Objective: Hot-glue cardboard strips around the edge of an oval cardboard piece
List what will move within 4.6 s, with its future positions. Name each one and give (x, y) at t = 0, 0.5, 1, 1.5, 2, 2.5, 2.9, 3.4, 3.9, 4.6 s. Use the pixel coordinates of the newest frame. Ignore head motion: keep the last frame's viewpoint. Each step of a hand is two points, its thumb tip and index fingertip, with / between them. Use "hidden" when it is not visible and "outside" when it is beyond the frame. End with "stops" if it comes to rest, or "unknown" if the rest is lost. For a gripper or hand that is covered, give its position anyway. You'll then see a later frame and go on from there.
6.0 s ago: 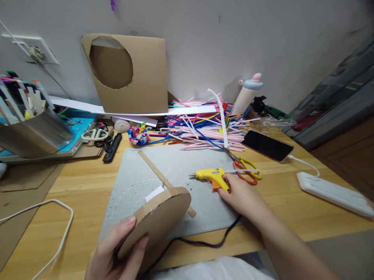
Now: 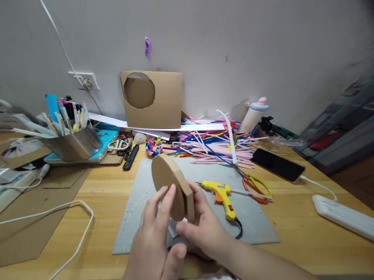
oval cardboard piece with edge strip: (172, 187) (176, 209) (176, 246) (179, 247) (176, 236) (174, 223) (175, 226) (171, 227) (172, 223) (172, 232)
left hand: (180, 243)/(172, 189) (147, 217)/(148, 209) (156, 251)/(160, 260) (164, 252)/(170, 260) (159, 238)/(173, 240) (156, 219)/(169, 217) (158, 221)/(173, 218) (157, 224)/(167, 226) (149, 244)/(169, 241) (153, 232)/(163, 233)
right hand: (175, 231)/(177, 183) (194, 215)/(187, 196) (202, 251)/(191, 231) (218, 254)/(192, 225) (335, 252)/(253, 214) (194, 221)/(184, 211) (185, 212)/(183, 220) (163, 222)/(172, 224) (181, 218)/(169, 216) (219, 197)/(221, 193)

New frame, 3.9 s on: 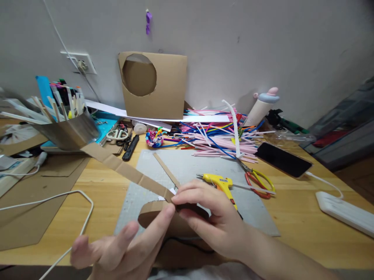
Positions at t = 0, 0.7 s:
oval cardboard piece with edge strip: (172, 218) (171, 225)
left hand: (148, 238)/(169, 236) (152, 224)/(162, 226)
right hand: (183, 213)/(170, 211) (220, 190)/(222, 187)

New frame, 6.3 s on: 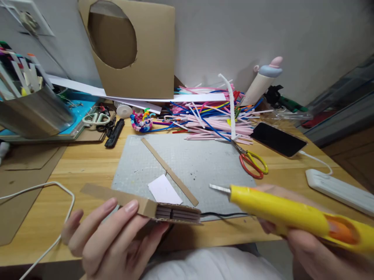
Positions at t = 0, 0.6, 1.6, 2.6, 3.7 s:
yellow hot glue gun: (295, 216) (245, 222) (253, 223) stops
left hand: (150, 213)/(145, 221) (160, 213)/(165, 220) (154, 211)/(156, 219) (147, 211)/(140, 220) (146, 212)/(133, 224)
right hand: (267, 230)/(255, 227) (246, 246)/(230, 243) (255, 243)/(245, 246) (254, 237)/(246, 240) (247, 237)/(247, 243)

